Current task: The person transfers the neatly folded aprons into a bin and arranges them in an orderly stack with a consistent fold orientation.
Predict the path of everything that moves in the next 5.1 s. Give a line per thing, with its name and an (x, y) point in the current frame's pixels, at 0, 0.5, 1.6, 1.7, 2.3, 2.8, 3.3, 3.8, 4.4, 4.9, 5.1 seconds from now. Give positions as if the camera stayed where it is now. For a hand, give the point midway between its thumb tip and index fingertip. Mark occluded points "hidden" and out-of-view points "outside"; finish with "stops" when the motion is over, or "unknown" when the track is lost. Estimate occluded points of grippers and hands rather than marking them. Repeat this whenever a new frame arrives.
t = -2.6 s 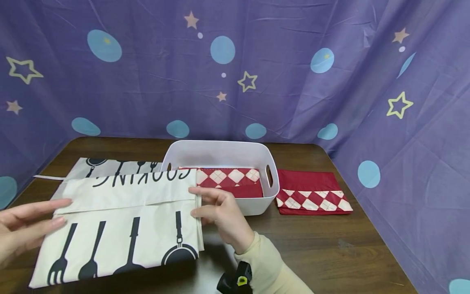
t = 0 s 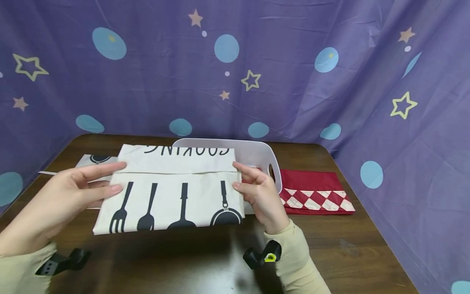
white apron with black utensil print: (174, 185) (184, 182) (203, 171) (203, 171) (206, 172) (208, 171) (211, 170) (215, 168) (218, 165) stops
left hand: (119, 176) (132, 173) (154, 161) (155, 161) (160, 161) (164, 162) (167, 161) (171, 159) (175, 156) stops
right hand: (228, 174) (236, 173) (248, 164) (248, 164) (249, 162) (249, 161) (250, 160) (251, 157) (253, 155) stops

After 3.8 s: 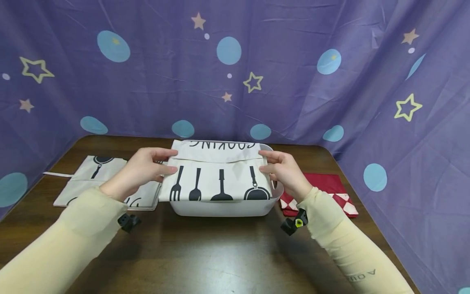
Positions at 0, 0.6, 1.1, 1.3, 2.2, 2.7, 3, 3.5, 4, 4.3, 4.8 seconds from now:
left hand: (173, 161) (177, 157) (180, 155) (180, 156) (180, 157) (174, 154) (175, 150) (176, 145) (182, 145) (187, 148) (201, 158)
right hand: (253, 159) (255, 157) (257, 156) (257, 156) (258, 157) (262, 157) (263, 154) (269, 153) (275, 151) (277, 153) (280, 157)

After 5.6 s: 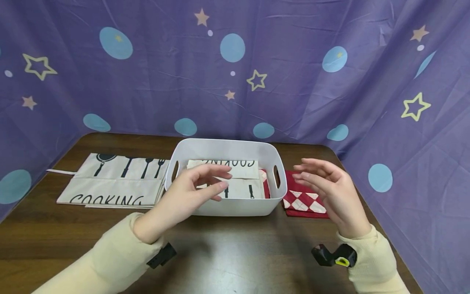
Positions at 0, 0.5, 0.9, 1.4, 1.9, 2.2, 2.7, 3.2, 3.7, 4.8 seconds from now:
left hand: (224, 177) (229, 184) (233, 189) (240, 200) (245, 209) (248, 213) (254, 215) (260, 217) (265, 218) (279, 223)
right hand: (296, 168) (306, 173) (313, 175) (318, 177) (319, 183) (319, 186) (320, 189) (323, 189) (323, 190) (327, 191)

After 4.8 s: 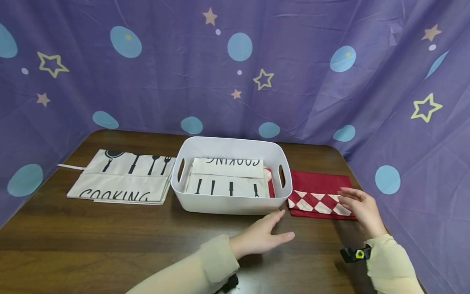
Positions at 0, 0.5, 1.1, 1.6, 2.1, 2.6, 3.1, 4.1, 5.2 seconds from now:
red apron with diamond band: (322, 194) (322, 194) (322, 194) (322, 194) (322, 194) (322, 194) (321, 194) (323, 199) (326, 206)
left hand: (283, 223) (288, 226) (295, 221) (297, 219) (301, 217) (303, 214) (303, 214) (302, 222) (302, 232)
right hand: (333, 192) (335, 193) (337, 195) (335, 197) (336, 197) (339, 198) (344, 198) (352, 200) (355, 206)

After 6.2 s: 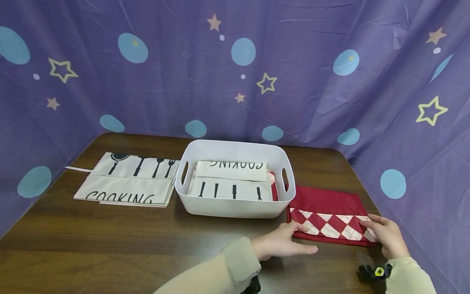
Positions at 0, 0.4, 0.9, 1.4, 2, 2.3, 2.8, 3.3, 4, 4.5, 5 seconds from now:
red apron with diamond band: (330, 214) (330, 215) (331, 218) (331, 221) (330, 223) (329, 222) (330, 223) (330, 227) (330, 229) (330, 231) (332, 234)
left hand: (307, 242) (307, 244) (306, 246) (303, 248) (297, 240) (295, 233) (295, 233) (293, 234) (289, 230) (290, 234) (292, 238)

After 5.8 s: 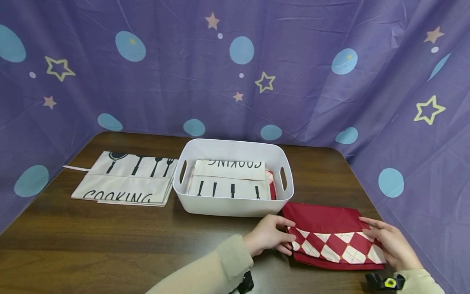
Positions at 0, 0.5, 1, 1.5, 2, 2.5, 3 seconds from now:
red apron with diamond band: (330, 234) (332, 233) (335, 232) (338, 229) (343, 227) (347, 225) (346, 224)
left hand: (291, 233) (292, 231) (294, 228) (298, 223) (302, 221) (307, 220) (304, 218)

